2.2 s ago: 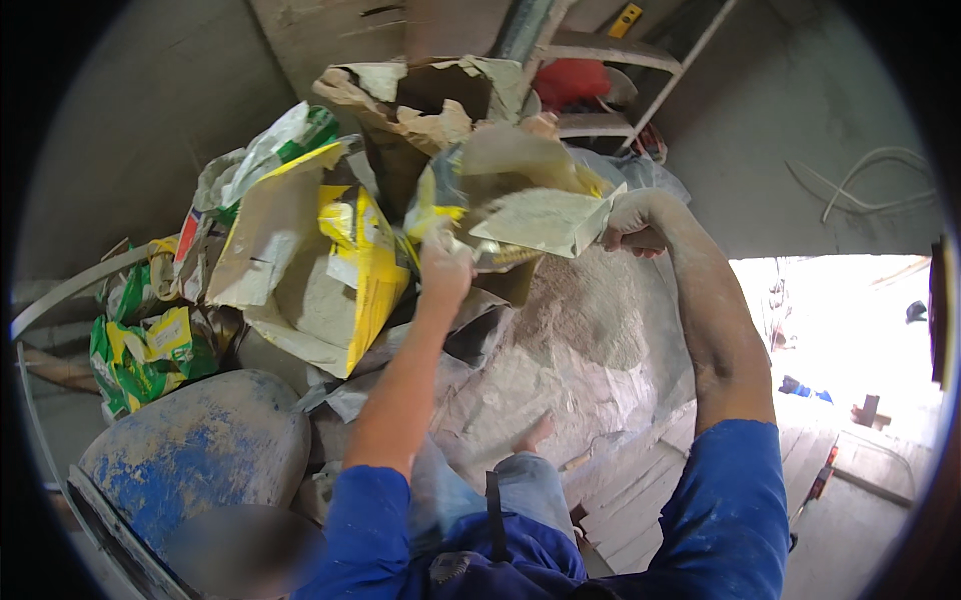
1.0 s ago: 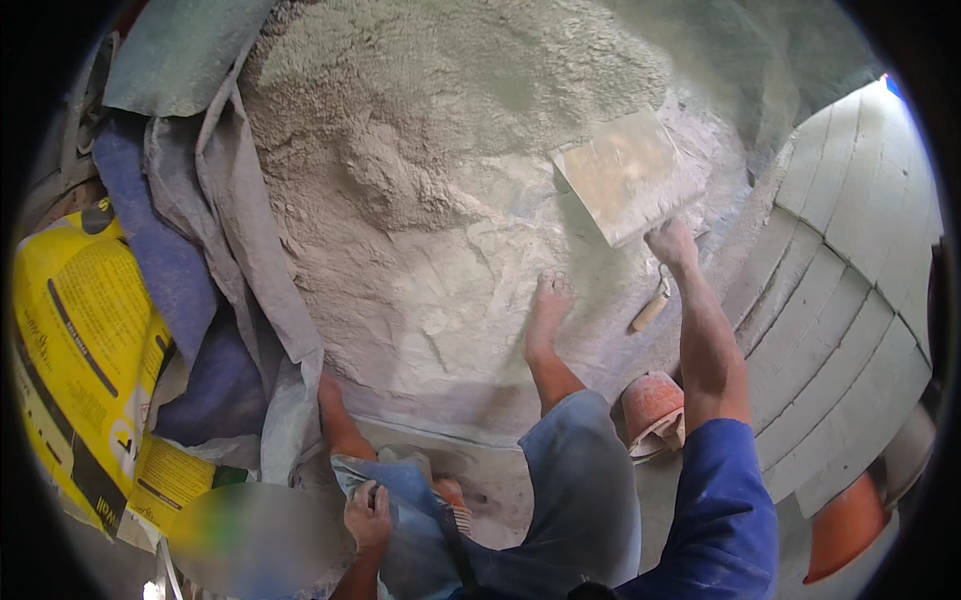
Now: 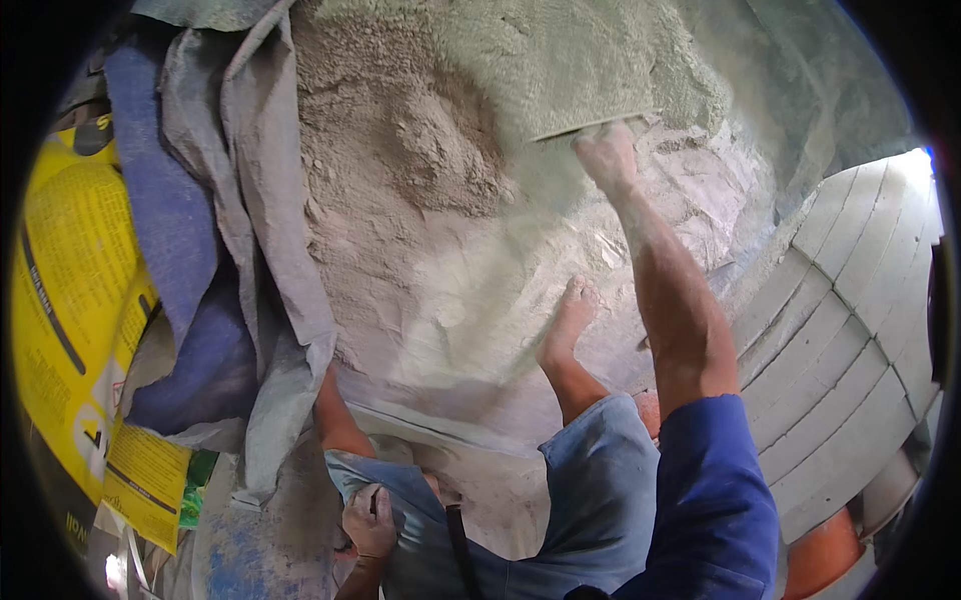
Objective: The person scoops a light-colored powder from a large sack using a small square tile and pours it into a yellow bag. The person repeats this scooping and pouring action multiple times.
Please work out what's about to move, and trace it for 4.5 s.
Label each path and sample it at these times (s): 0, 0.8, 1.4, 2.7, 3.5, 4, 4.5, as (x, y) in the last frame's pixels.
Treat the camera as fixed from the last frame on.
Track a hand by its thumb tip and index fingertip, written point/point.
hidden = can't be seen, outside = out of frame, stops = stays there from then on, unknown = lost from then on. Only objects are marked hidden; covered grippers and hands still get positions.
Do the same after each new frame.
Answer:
square flat scoop with handle: (578, 87) (551, 281) hidden hidden hidden hidden hidden
yellow SkimWall paper bag: (78, 307) (78, 307) (51, 243) (83, 221) (59, 271) (107, 210) hidden
left hand: (381, 494)/(378, 488) (314, 499)/(309, 489) (107, 370)/(94, 347) (136, 336)/(114, 316) (116, 403)/(111, 358) (133, 387)/(114, 350) (83, 424)/(78, 390)
right hand: (582, 130)/(590, 138) (598, 459)/(611, 404) unknown

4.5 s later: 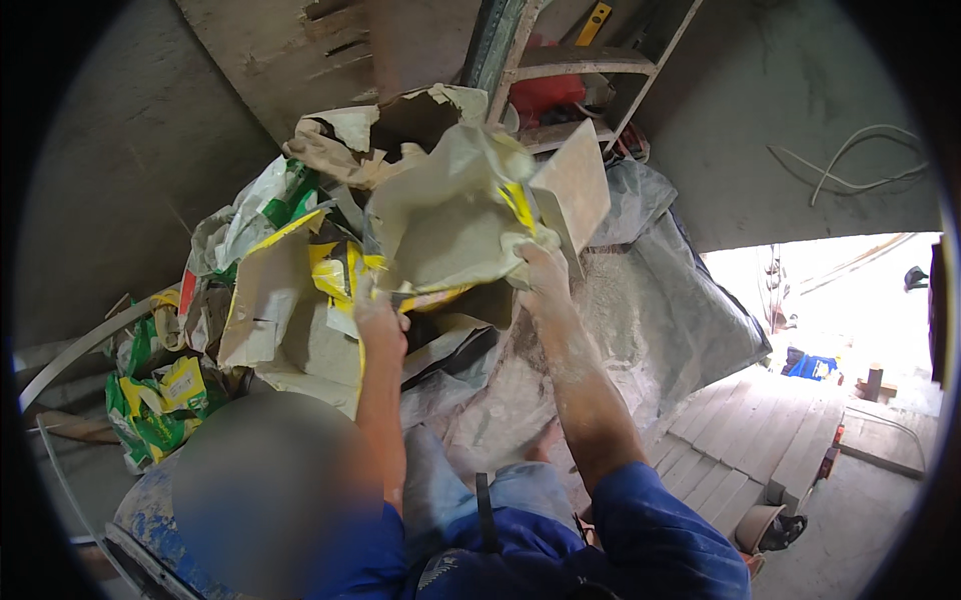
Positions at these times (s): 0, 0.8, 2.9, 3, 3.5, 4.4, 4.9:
square flat scoop with handle: (574, 187) (632, 266) (606, 373) (610, 366) (544, 312) (508, 272) (487, 266)
yellow SkimWall paper bag: (451, 217) (466, 239) (472, 249) (472, 249) (458, 225) (462, 246) (474, 261)
left hand: (391, 292)/(377, 272) (420, 307)/(396, 293) (449, 442)/(443, 442) (438, 403)/(434, 398) (430, 274)/(420, 270) (425, 299)/(425, 296) (433, 305)/(430, 304)
right hand: (517, 247)/(523, 232) (603, 315)/(596, 313) (608, 426)/(607, 417) (617, 424)/(617, 410) (579, 382)/(577, 355) (565, 334)/(560, 309) (530, 290)/(542, 288)

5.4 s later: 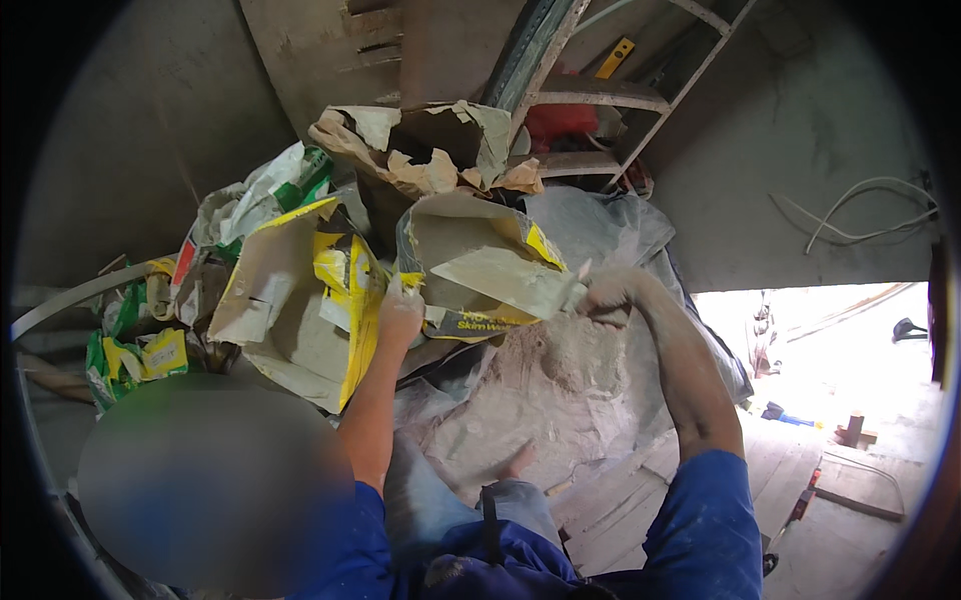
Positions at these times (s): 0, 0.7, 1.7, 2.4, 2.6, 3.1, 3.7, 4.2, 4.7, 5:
square flat scoop with handle: (508, 279) (552, 363) (541, 434) (551, 330) (553, 328) (558, 372) (584, 380) (513, 318) (502, 295) (496, 283)
yellow SkimWall paper bag: (478, 262) (473, 243) (464, 266) (464, 266) (464, 266) (464, 266) (464, 266) (468, 244) (470, 252) (478, 265)
left hand: (418, 291)/(412, 277) (381, 239)/(371, 238) (408, 471)/(400, 473) (407, 466)/(405, 464) (408, 468)/(406, 466) (413, 469)/(404, 470) (408, 382)/(394, 371) (424, 310)/(414, 295) (435, 325)/(427, 315) (458, 336)/(450, 323)
right hand: (581, 317)/(581, 315) (579, 429)/(575, 413) (535, 467)/(538, 461) (540, 348)/(541, 352) (539, 351)/(541, 355) (557, 416)/(559, 421) (584, 437)/(584, 430) (548, 390)/(546, 376) (545, 356)/(543, 344) (536, 332)/(542, 327)

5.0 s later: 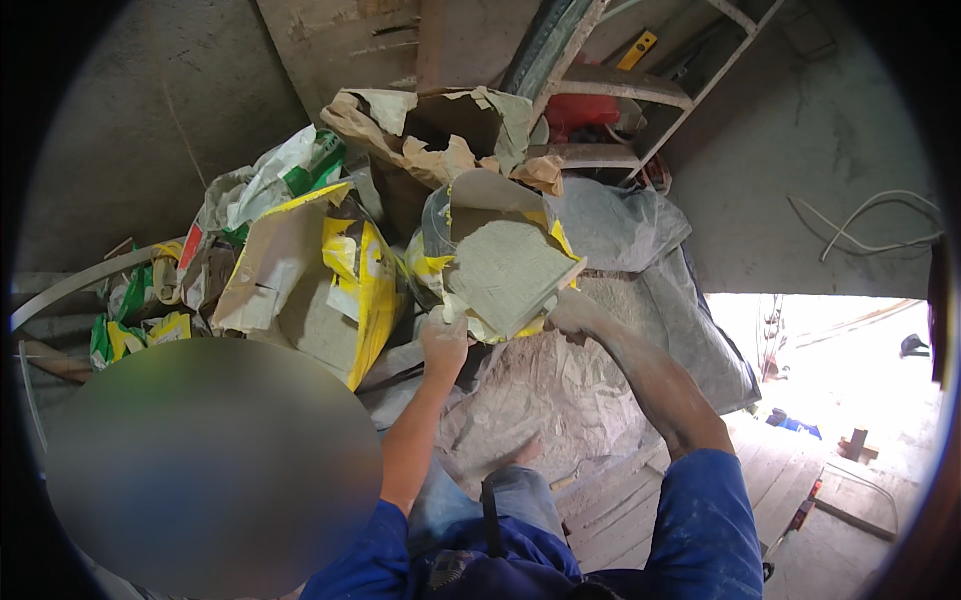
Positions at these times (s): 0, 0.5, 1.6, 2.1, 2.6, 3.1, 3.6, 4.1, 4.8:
square flat scoop with handle: (510, 274) (518, 265) (573, 435) (594, 455) (610, 414) (592, 352) (567, 314) (576, 355) (611, 342)
yellow SkimWall paper bag: (493, 255) (499, 241) (458, 249) stops
left hand: (469, 328)/(462, 314) (466, 299)/(465, 298) (405, 434)/(395, 429) (406, 453)/(394, 452) (407, 484)/(409, 481) (423, 467)/(417, 475) (417, 469)/(414, 475) (407, 454)/(403, 458) (439, 352)/(435, 345)
right hand: (549, 326)/(556, 322) (570, 291)/(584, 291) (555, 484)/(554, 478) (588, 485)/(588, 485) (606, 438)/(606, 437) (595, 371)/(596, 370) (557, 346)/(557, 348) (570, 393)/(574, 392) (615, 402)/(619, 390)

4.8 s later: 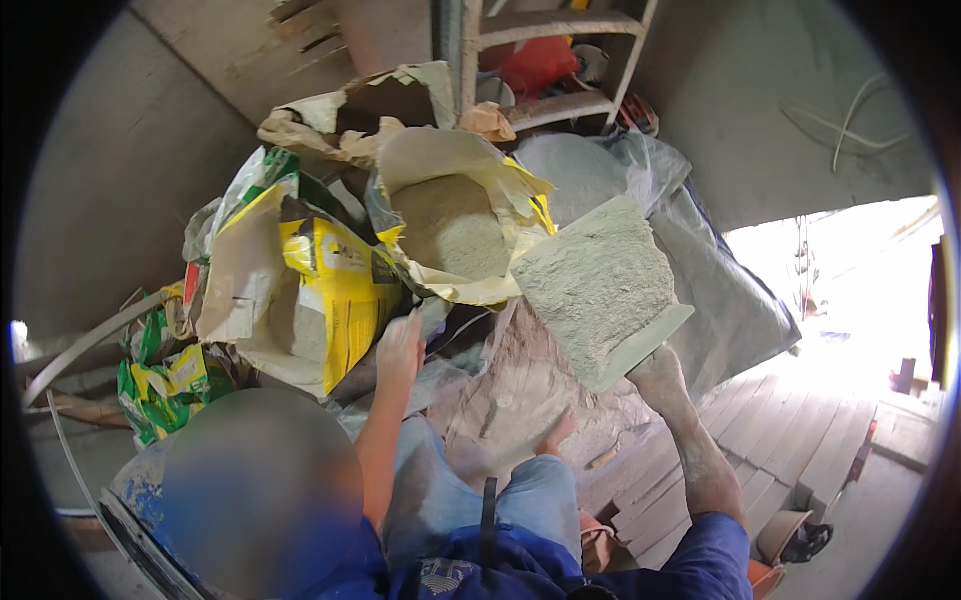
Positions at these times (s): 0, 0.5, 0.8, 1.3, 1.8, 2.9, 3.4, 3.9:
square flat scoop with handle: (604, 292) (502, 273) (493, 247) (474, 233) (577, 252) (504, 391) (532, 301) (555, 320)
yellow SkimWall paper bag: (455, 214) (456, 206) (453, 215) (463, 221) (459, 224) (408, 232) stops
left hand: (422, 334)/(419, 328) (421, 292)/(419, 294) (422, 300)/(423, 298) (439, 290)/(435, 290) (420, 261)/(427, 282) (390, 458)/(390, 455) (391, 445)/(391, 443) (403, 442)/(399, 445)
right hand: (619, 359)/(624, 346) (563, 332)/(563, 301) (557, 295)/(557, 265) (537, 242)/(555, 235) (639, 322)/(630, 307) (495, 413)/(498, 413) (526, 325)/(525, 330) (548, 362)/(550, 365)

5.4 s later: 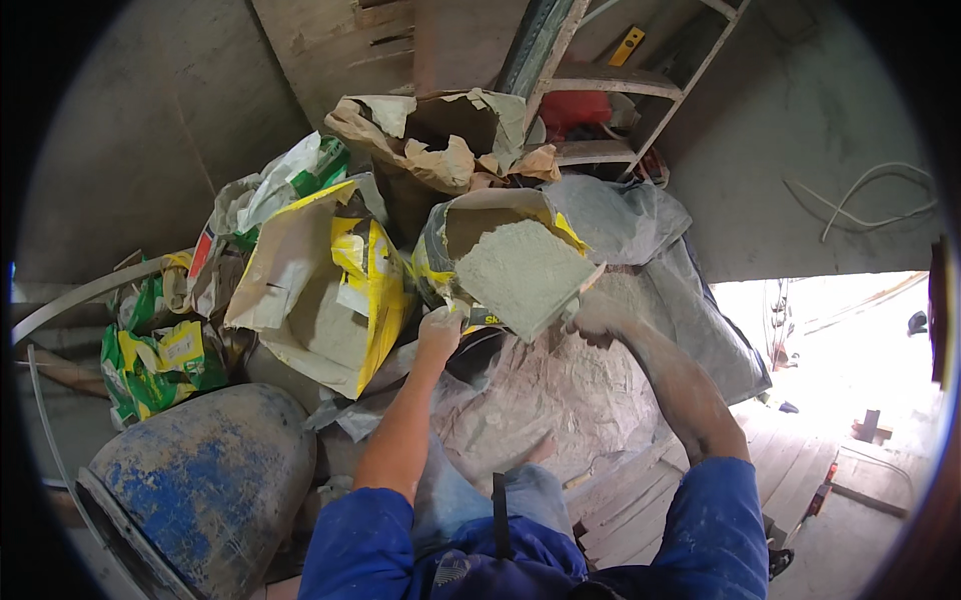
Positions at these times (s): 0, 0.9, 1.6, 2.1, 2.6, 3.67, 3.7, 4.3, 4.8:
square flat scoop with handle: (527, 277) (610, 387) (606, 513) (535, 400) (549, 332) (597, 375) (601, 378) (569, 319) (527, 276)
left hand: (459, 325)/(457, 326) (419, 335)/(422, 353) (453, 391)/(445, 397) (414, 449)/(404, 446) (410, 438)/(406, 439) (431, 437)/(423, 439) (433, 434)/(426, 436) (469, 316)/(471, 315) (481, 336)/(475, 336)
right hand: (574, 333)/(581, 331) (620, 453)/(618, 447) (579, 543)/(576, 544) (525, 431)/(528, 431) (543, 348)/(544, 349) (597, 423)/(598, 422) (602, 428)/(603, 425) (601, 391)/(601, 373) (570, 324)/(573, 315)

